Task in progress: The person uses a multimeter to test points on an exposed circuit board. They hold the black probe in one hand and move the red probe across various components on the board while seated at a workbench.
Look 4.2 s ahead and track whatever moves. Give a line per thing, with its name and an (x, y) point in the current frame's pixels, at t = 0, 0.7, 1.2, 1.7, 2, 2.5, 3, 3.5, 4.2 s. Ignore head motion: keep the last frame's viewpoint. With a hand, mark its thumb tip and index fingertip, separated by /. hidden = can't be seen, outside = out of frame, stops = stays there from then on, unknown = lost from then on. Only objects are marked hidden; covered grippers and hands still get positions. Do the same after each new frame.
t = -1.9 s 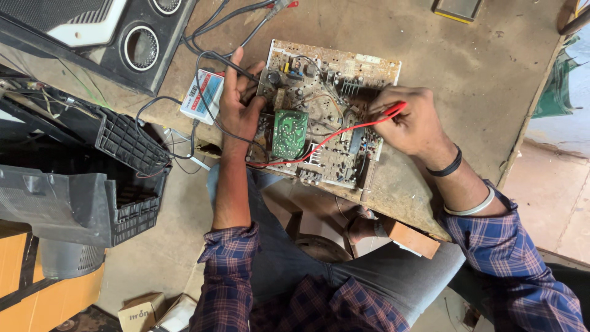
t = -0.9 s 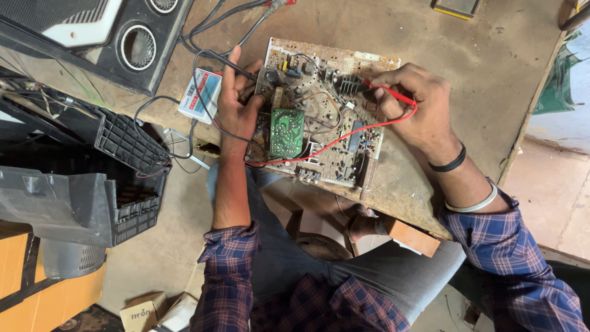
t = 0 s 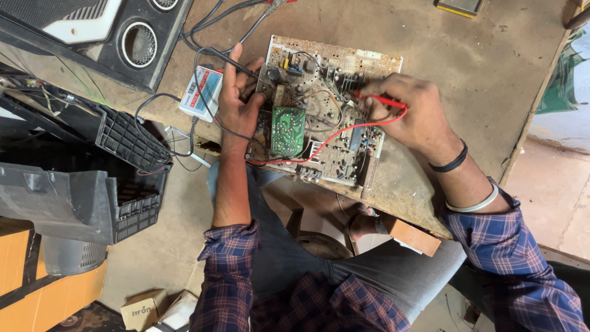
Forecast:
red multimeter probe: (381, 100) (377, 94) (371, 79) (370, 79) (366, 71) (365, 60) (368, 69) (350, 115) (342, 117)
right hand: (370, 103)/(368, 93) (371, 98)/(364, 84) (364, 85)/(361, 78) (362, 86)/(360, 78) (356, 80)/(356, 73) (354, 76)/(356, 69) (356, 82)/(357, 74) (352, 135)/(346, 131) (342, 130)/(343, 124)

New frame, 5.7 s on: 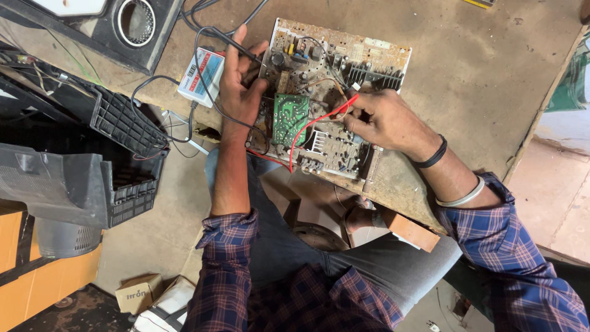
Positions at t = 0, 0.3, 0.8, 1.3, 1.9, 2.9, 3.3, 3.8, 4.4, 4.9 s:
red multimeter probe: (348, 104) (346, 106) (344, 100) (350, 104) (358, 95) stops
right hand: (347, 120)/(341, 110) (345, 122)/(343, 115) (335, 118)/(339, 105) (348, 119)/(342, 112) (356, 115)/(349, 106) stops

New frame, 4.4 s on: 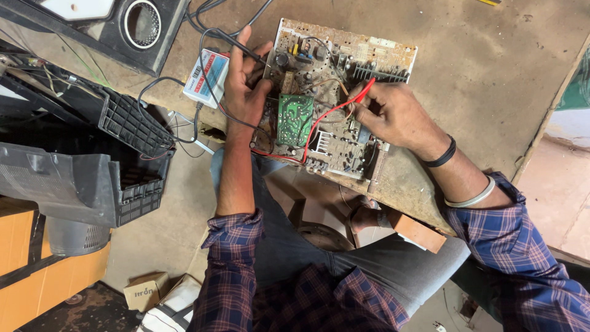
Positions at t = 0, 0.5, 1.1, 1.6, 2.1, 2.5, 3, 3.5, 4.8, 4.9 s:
red multimeter probe: (364, 91) (362, 93) (362, 92) (364, 90) (361, 98) (358, 108) (361, 115) stops
right hand: (360, 110)/(354, 101) (359, 111)/(355, 103) (356, 108)/(354, 103) (355, 112)/(349, 106) (355, 117)/(352, 113) (358, 119)/(341, 108) (356, 120)/(340, 110) (354, 126)/(340, 117) stops

